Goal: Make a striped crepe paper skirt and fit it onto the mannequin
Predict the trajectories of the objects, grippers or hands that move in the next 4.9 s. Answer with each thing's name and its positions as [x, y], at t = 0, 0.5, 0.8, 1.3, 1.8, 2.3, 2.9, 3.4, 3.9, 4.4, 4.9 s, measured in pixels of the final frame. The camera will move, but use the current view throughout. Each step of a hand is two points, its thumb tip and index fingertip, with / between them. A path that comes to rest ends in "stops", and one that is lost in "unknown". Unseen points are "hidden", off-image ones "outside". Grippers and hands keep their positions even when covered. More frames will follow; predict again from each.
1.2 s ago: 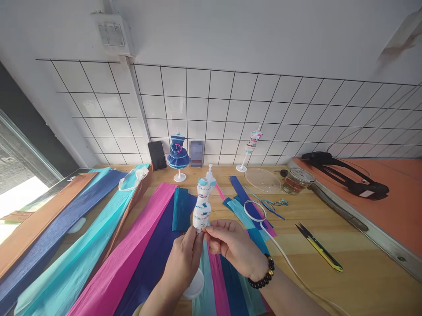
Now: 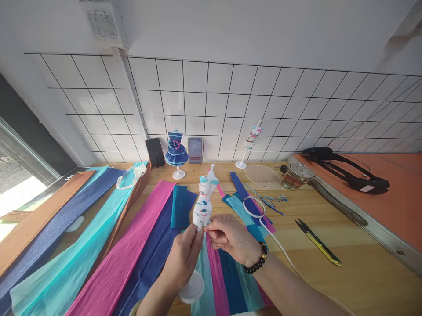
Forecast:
white mini mannequin with turquoise paper remnants: [203, 208] [196, 205] [201, 207] [203, 207] [196, 205] [205, 206] [176, 192] [190, 197] [183, 197] [191, 197] [189, 198]
small scrap of used tape: hidden hidden hidden hidden [204, 221] [208, 221] [204, 236] [201, 223] [280, 199] hidden hidden
left hand: [200, 232]/[197, 247] [193, 230]/[192, 244] [196, 232]/[196, 245] [202, 232]/[198, 248] [197, 227]/[191, 243] [199, 228]/[198, 234] [179, 214]/[184, 220] [187, 218]/[191, 229] [184, 215]/[189, 224] [191, 217]/[192, 233] [190, 217]/[191, 234]
right hand: [207, 227]/[215, 236] [209, 221]/[200, 232] [204, 223]/[202, 232] [208, 227]/[209, 236] [212, 227]/[212, 243] [210, 225]/[210, 234] [208, 239]/[215, 252] [205, 225]/[206, 232] [279, 203]/[275, 204] [282, 198]/[281, 193] unknown

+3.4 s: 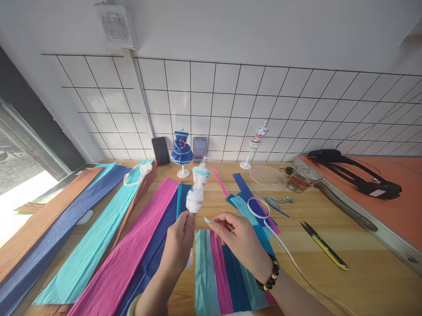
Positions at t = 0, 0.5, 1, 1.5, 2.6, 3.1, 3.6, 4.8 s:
thin roll of white double-sided tape: [258, 208] [258, 208] [258, 208] [258, 208] [258, 208] [260, 206] [283, 207] [229, 221]
small scrap of used tape: [207, 220] [285, 200] hidden hidden hidden hidden hidden hidden
left hand: [193, 215]/[196, 225] [190, 211]/[194, 220] [197, 214]/[197, 230] [196, 213]/[196, 230] [196, 213]/[190, 213] [195, 212]/[191, 217] [197, 215]/[194, 222] [207, 225]/[206, 227]
right hand: [211, 222]/[211, 229] [284, 204]/[280, 205] [287, 199]/[286, 194] unknown

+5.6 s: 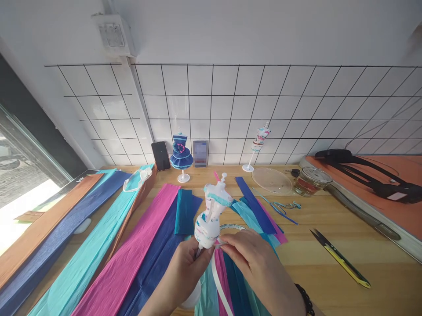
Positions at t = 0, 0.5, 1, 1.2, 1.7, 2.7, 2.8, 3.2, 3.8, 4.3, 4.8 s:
white mini mannequin with turquoise paper remnants: [208, 224] [209, 222] [212, 216] [214, 218] [216, 219] [216, 220] [217, 220] [218, 221] [218, 224] [218, 224] [215, 218]
left hand: [216, 246]/[213, 257] [213, 240]/[204, 255] [210, 234]/[210, 249] [212, 237]/[213, 247] [211, 242]/[213, 252] [212, 243]/[214, 251] [214, 242]/[214, 253] [214, 243]/[213, 255] [215, 245]/[209, 257] [213, 242]/[209, 255] [212, 234]/[207, 254]
right hand: [224, 248]/[218, 244] [230, 244]/[225, 250] [227, 244]/[220, 252] [223, 241]/[216, 248] [223, 239]/[219, 246] [224, 239]/[218, 245] [224, 239]/[218, 244] [225, 238]/[219, 244] [224, 238]/[220, 253] [223, 240]/[221, 248] [228, 238]/[222, 247]

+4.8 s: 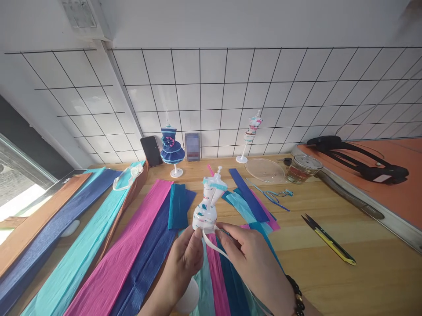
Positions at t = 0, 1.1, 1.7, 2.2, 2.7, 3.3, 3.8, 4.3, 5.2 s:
white mini mannequin with turquoise paper remnants: [206, 212] [201, 208] [204, 210] [204, 211] [207, 212] [207, 216] [207, 221] [205, 223] [204, 224]
left hand: [202, 228]/[198, 248] [197, 225]/[197, 241] [197, 225]/[193, 252] [194, 226]/[201, 246] [196, 228]/[203, 247] [198, 230]/[205, 249] [197, 237]/[203, 258] [195, 240]/[188, 269] [194, 241]/[190, 264]
right hand: [218, 231]/[213, 240] [217, 235]/[214, 246] [218, 229]/[217, 242] [216, 228]/[215, 240] [215, 228]/[209, 241] [214, 230]/[211, 234] [212, 237]/[204, 228] [210, 242]/[198, 236] [209, 239]/[194, 241]

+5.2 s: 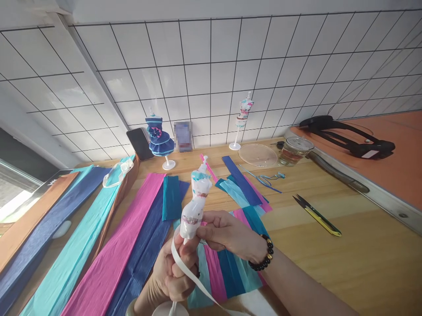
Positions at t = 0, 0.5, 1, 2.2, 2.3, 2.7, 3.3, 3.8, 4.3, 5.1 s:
white mini mannequin with turquoise paper remnants: [193, 214] [190, 209] [194, 212] [216, 204] [215, 202] [211, 198] [198, 203] [198, 202] [192, 205] [186, 209]
left hand: [184, 231]/[179, 254] [181, 227]/[181, 245] [184, 230]/[182, 251] [193, 240]/[192, 256] [199, 250]/[199, 263] [184, 228]/[191, 239] [198, 223]/[197, 230] [193, 221]/[196, 226] unknown
right hand: [197, 229]/[184, 232] [202, 227]/[196, 215] [199, 227]/[187, 230] [219, 218]/[219, 224] [217, 216]/[217, 222] [210, 211]/[209, 217] [203, 220]/[208, 239] [203, 220]/[196, 224] [197, 224]/[195, 230] [199, 230]/[195, 210]

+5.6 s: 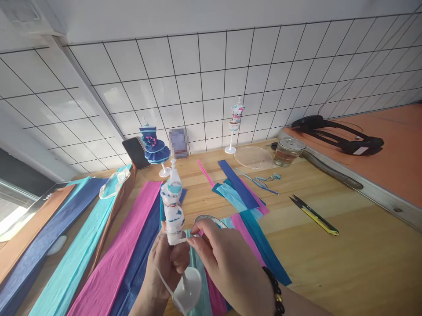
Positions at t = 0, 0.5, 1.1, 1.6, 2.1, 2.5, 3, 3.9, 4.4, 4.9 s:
white mini mannequin with turquoise paper remnants: [174, 219] [167, 228] [169, 236] [181, 233] [187, 234] [202, 227] [212, 202] [198, 214] [192, 210] [190, 213]
thin roll of white double-sided tape: [210, 225] [213, 223] [214, 224] [207, 238] [203, 239] [215, 237] hidden hidden [206, 242] [210, 252]
left hand: [173, 224]/[178, 239] [180, 239]/[187, 219] [174, 236]/[182, 213] [186, 234]/[201, 222] [184, 232]/[190, 215] [184, 230]/[193, 227] [184, 262]/[195, 274] [182, 245]/[180, 242] [222, 284]/[224, 269] [191, 233]/[192, 214]
right hand: [192, 237]/[192, 237] [186, 240]/[194, 247] [188, 241]/[191, 246] [187, 247]/[194, 243] [187, 246]/[189, 253] [200, 240]/[199, 240] [209, 217]/[212, 220] [197, 226]/[196, 234] [199, 220]/[203, 235] [198, 226]/[197, 244]

